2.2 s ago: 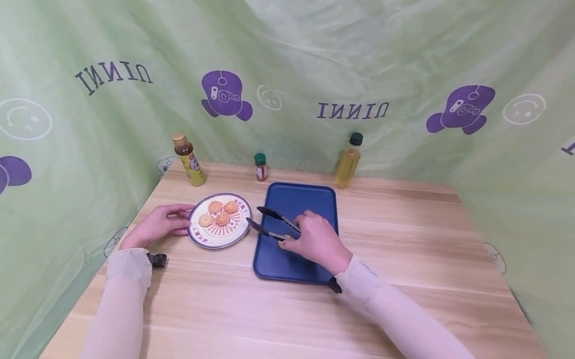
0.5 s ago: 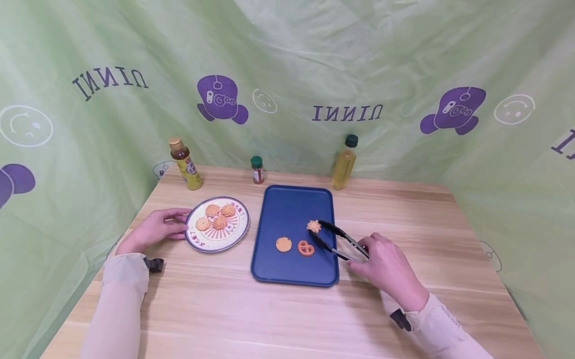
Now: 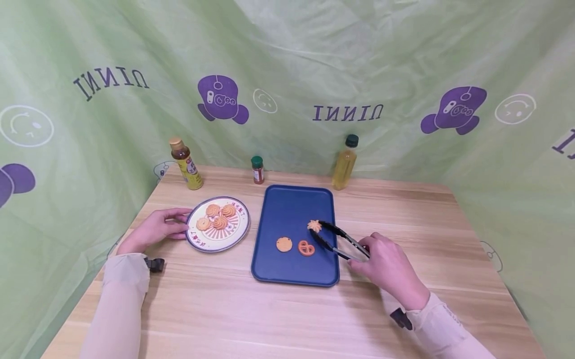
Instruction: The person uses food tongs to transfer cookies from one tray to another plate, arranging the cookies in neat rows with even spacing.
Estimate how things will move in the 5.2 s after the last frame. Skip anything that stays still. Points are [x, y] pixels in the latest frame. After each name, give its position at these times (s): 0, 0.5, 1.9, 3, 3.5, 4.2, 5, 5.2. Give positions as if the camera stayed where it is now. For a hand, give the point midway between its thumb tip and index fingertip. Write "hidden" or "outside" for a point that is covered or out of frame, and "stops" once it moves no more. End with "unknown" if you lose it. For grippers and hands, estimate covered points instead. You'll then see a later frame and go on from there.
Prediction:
black-tipped metal tongs: [347, 248] [343, 244] [269, 230] [262, 231] [272, 232] [304, 249] [316, 257] [316, 257]
flower-shaped cookie: [314, 226] [310, 222] [240, 217] [235, 222] stops
right hand: [358, 256] [352, 251] [278, 237] [272, 242] [283, 240] [314, 257] [327, 266] [327, 265]

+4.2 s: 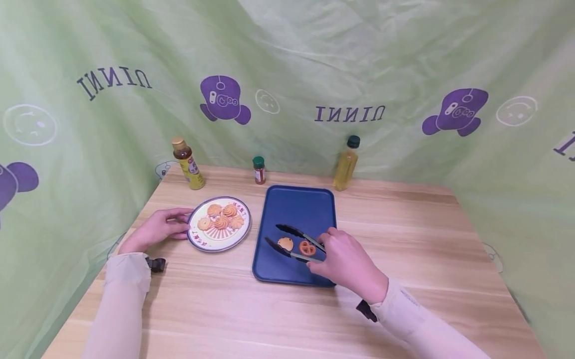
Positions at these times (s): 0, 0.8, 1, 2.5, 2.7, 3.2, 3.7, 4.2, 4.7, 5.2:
black-tipped metal tongs: [305, 249] [317, 258] [317, 257] [290, 250] [278, 246] [250, 241] [243, 243] [242, 244] [249, 243] [265, 245]
flat round cookie: [285, 244] [285, 244] [285, 244] [256, 237] [245, 232] [219, 232] [214, 234] stops
right hand: [315, 257] [329, 266] [329, 265] [300, 261] [286, 253] [259, 252] [251, 256] [251, 256] [259, 255] [274, 254]

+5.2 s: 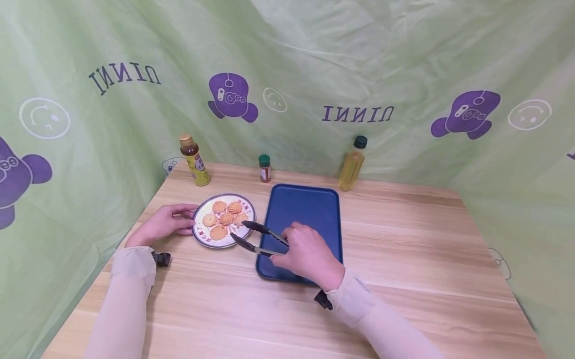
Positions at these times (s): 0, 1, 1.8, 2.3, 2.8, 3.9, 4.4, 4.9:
black-tipped metal tongs: [269, 243] [327, 256] [345, 274] [345, 274] [338, 268] [271, 244] [263, 242] [262, 241]
pretzel-shaped cookie: [311, 248] [311, 248] [311, 248] [311, 248] [303, 241] [238, 228] [232, 230] [233, 230]
right hand: [278, 252] [338, 265] [357, 288] [356, 290] [349, 279] [281, 255] [273, 255] [272, 255]

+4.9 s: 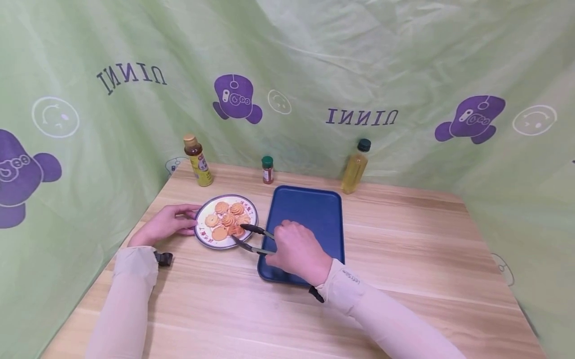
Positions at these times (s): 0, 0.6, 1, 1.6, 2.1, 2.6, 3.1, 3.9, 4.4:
black-tipped metal tongs: [265, 242] [262, 242] [267, 242] [294, 237] [332, 235] [378, 234] [393, 238] [396, 243] [398, 246]
right hand: [275, 256] [272, 256] [277, 255] [302, 247] [338, 246] [382, 244] [399, 247] [397, 258] [399, 261]

